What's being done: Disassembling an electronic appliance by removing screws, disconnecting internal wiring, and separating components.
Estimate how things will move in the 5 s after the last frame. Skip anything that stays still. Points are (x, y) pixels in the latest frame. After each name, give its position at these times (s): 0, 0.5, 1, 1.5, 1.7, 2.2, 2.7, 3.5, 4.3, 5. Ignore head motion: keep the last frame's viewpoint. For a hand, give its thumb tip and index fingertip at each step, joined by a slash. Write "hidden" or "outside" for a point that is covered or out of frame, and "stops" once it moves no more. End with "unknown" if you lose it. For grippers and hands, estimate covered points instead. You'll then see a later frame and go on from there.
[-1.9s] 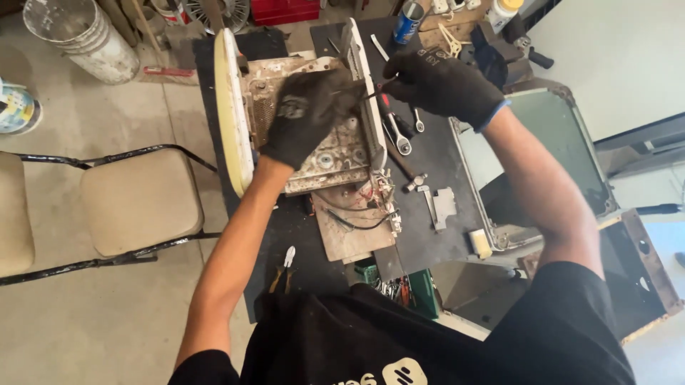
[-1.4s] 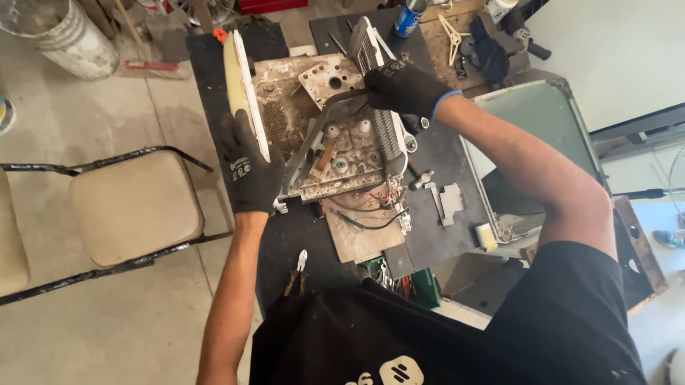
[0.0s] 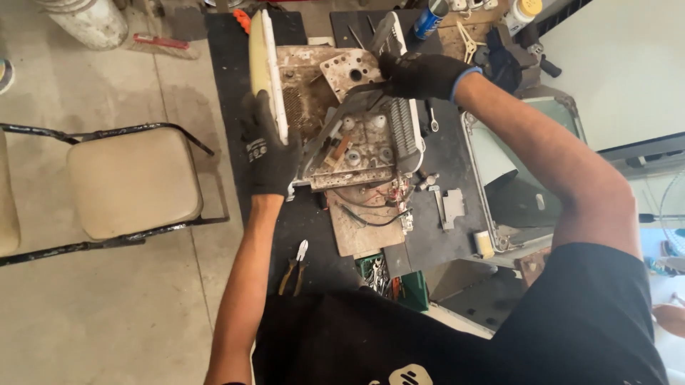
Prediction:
dirty white and yellow appliance housing: (334, 115) (300, 116) (307, 124) (329, 95) (325, 86) (325, 85) (324, 106) (323, 105) (331, 102) (322, 114)
left hand: (289, 129)/(262, 93) (290, 142)/(283, 109) (394, 96)/(404, 59) (423, 84)/(401, 82) (420, 65)/(402, 65) (411, 51)/(402, 67) (411, 46)/(404, 59) (231, 45)/(244, 41) (167, 85)/(173, 81) outside
right hand: (384, 89)/(381, 60) (401, 57)/(395, 63) (413, 54)/(409, 71) (440, 65)/(441, 77) (404, 100)/(406, 107) (391, 64)/(397, 67) (372, 76)/(377, 69) (377, 81)/(397, 78) (391, 96)/(389, 106) (379, 121)/(372, 131)

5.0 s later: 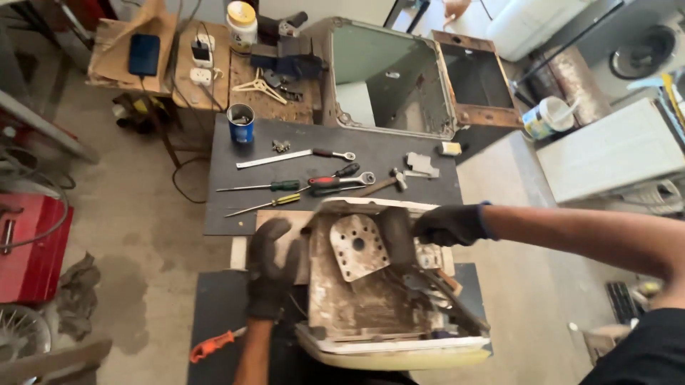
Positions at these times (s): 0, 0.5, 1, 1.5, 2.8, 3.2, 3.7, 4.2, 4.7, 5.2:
dirty white and yellow appliance housing: (383, 280) (375, 281) (381, 272) (374, 269) (376, 269) (373, 269) (406, 286) (410, 277) (406, 286) (406, 286)
left hand: (294, 237)/(280, 225) (355, 212)/(349, 207) (354, 218)/(347, 215) (354, 210)/(349, 205) (350, 207)/(344, 201) (352, 198)/(342, 205) (325, 235)/(324, 207) (387, 317)/(376, 307) (450, 228)/(447, 217) (443, 229)/(425, 246)
right hand: (414, 230)/(423, 239) (410, 232)/(414, 236) (411, 220)/(420, 230) (417, 224)/(423, 235) (423, 231)/(435, 241) (427, 226)/(423, 221) (433, 248)/(435, 230) (418, 233)/(415, 214) (429, 233)/(425, 212) (434, 241)/(432, 202)

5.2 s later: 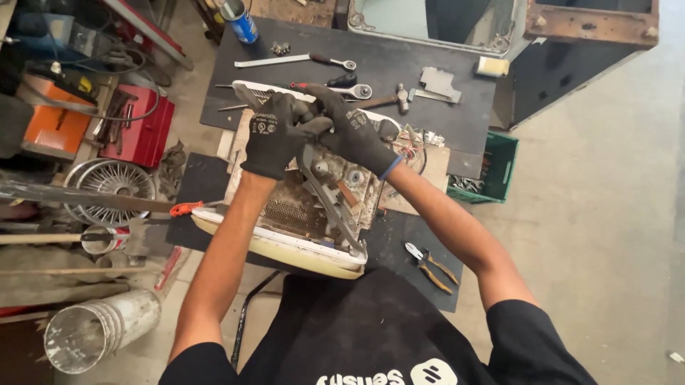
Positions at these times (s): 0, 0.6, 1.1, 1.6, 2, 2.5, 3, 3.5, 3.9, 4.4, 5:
left hand: (329, 123)/(306, 138) (301, 125)/(310, 104) (314, 110)/(292, 116) (320, 112)/(309, 101) (313, 112)/(295, 91) (326, 113)/(297, 113) (331, 121)/(297, 114) (327, 121)/(306, 108) (322, 122)/(301, 112) (327, 122)/(318, 103) (327, 125)/(305, 113)
right hand: (317, 134)/(303, 83) (310, 121)/(299, 81) (304, 124)/(299, 75) (308, 132)/(299, 74) (312, 114)/(307, 75) (317, 127)/(307, 73) (322, 126)/(311, 67) (327, 124)/(329, 111) (326, 142)/(330, 139) (321, 143)/(323, 140) (320, 146)/(329, 147)

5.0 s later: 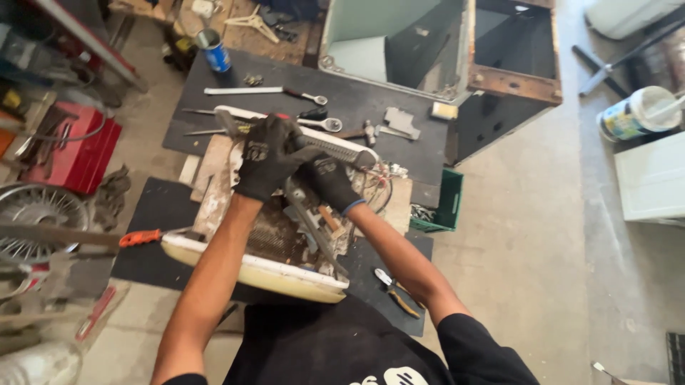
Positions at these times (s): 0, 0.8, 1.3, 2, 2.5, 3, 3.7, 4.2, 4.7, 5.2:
red-shafted screwdriver with black handle: hidden hidden hidden (313, 144) (326, 145) (327, 147) (329, 154) (328, 164) (254, 93) (226, 94)
left hand: (317, 149)/(296, 137) (316, 151)/(301, 142) (317, 143)/(302, 137) (281, 123)/(278, 110) (296, 138)/(293, 120) (295, 140)/(300, 126) (306, 157)/(306, 136) (296, 149)/(300, 173) (218, 110)/(251, 128) (196, 114)/(212, 119)
right hand: (300, 171)/(308, 172) (290, 172)/(300, 167) (291, 172)/(301, 162) (355, 158)/(356, 159) (387, 152)/(378, 158) (393, 161)/(398, 154) (395, 164)/(403, 161) (396, 160)/(402, 160) (427, 98)/(434, 104) (313, 97)/(313, 94)

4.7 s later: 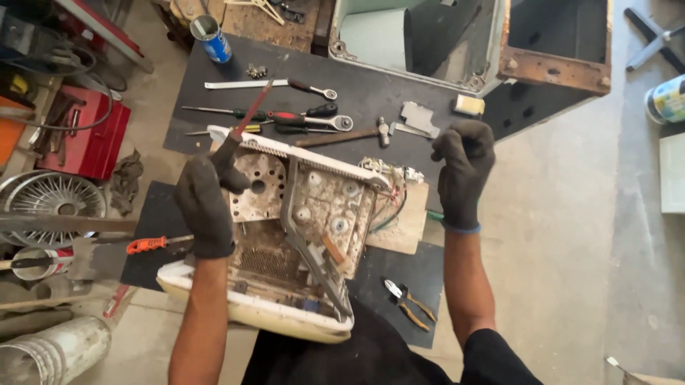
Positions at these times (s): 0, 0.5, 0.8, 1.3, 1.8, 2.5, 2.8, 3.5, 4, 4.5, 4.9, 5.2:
dirty white and yellow appliance housing: (284, 230) (284, 230) (284, 230) (284, 230) (284, 230) (284, 230) (284, 230) (284, 226) (285, 227) (287, 228) (273, 246) (268, 241)
red-shafted screwdriver with black handle: (238, 130) (208, 127) (199, 124) (215, 120) (431, 238) (407, 302) (371, 297) (350, 296) (353, 293) (354, 293) (328, 214) (303, 137)
left hand: (196, 157)/(236, 170) (173, 158)/(194, 156) (160, 150)/(187, 146) (171, 149)/(191, 146) (394, 275)/(395, 249) (310, 288)/(307, 247) (317, 295)/(310, 289) (315, 297)/(313, 295) (318, 299)/(316, 296) (320, 298)/(316, 296) (303, 320)/(305, 307) (303, 326)/(288, 306)
right hand: (443, 130)/(452, 138) (318, 95)/(317, 92) (282, 78)/(279, 65) (346, 80)/(343, 75) (435, 231)/(412, 219) (383, 297)/(378, 297) (343, 301)/(341, 291) (334, 294)/(338, 298) (341, 294)/(339, 296) (340, 295)/(339, 296) (365, 241)/(374, 250) (300, 156)/(304, 142)

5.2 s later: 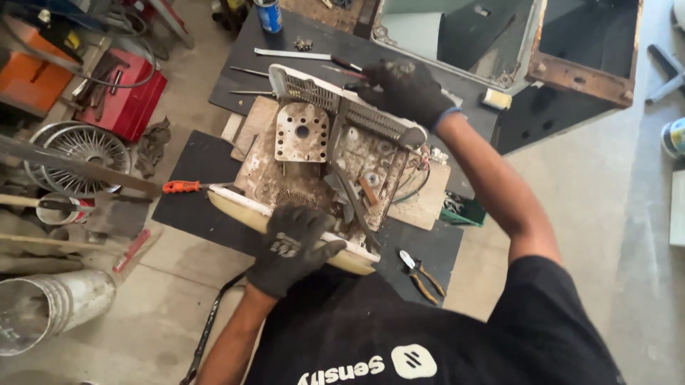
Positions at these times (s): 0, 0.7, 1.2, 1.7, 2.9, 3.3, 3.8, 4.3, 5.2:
dirty white and yellow appliance housing: (319, 166) (321, 171) (317, 171) (314, 169) (363, 207) (375, 186) (378, 208) (377, 208) (364, 162)
red-shafted screwdriver with black handle: (362, 76) (401, 288) (251, 218) (256, 198) (408, 247) (427, 224) (426, 247) (421, 244) (314, 150)
left hand: (341, 246)/(329, 228) (255, 165)/(258, 155) (386, 94)/(379, 113) (388, 92)/(368, 98) (301, 182)/(297, 155) (311, 178)/(299, 171) (315, 194)/(304, 189) (300, 201)/(305, 190) (362, 134)/(345, 145)
right hand: (357, 93)/(362, 82) (390, 282)/(363, 285) (246, 217)/(255, 201) (257, 197)/(266, 210) (409, 237)/(429, 238) (446, 193)/(457, 195) (432, 232)/(445, 230) (433, 237)/(441, 229) (302, 137)/(314, 152)

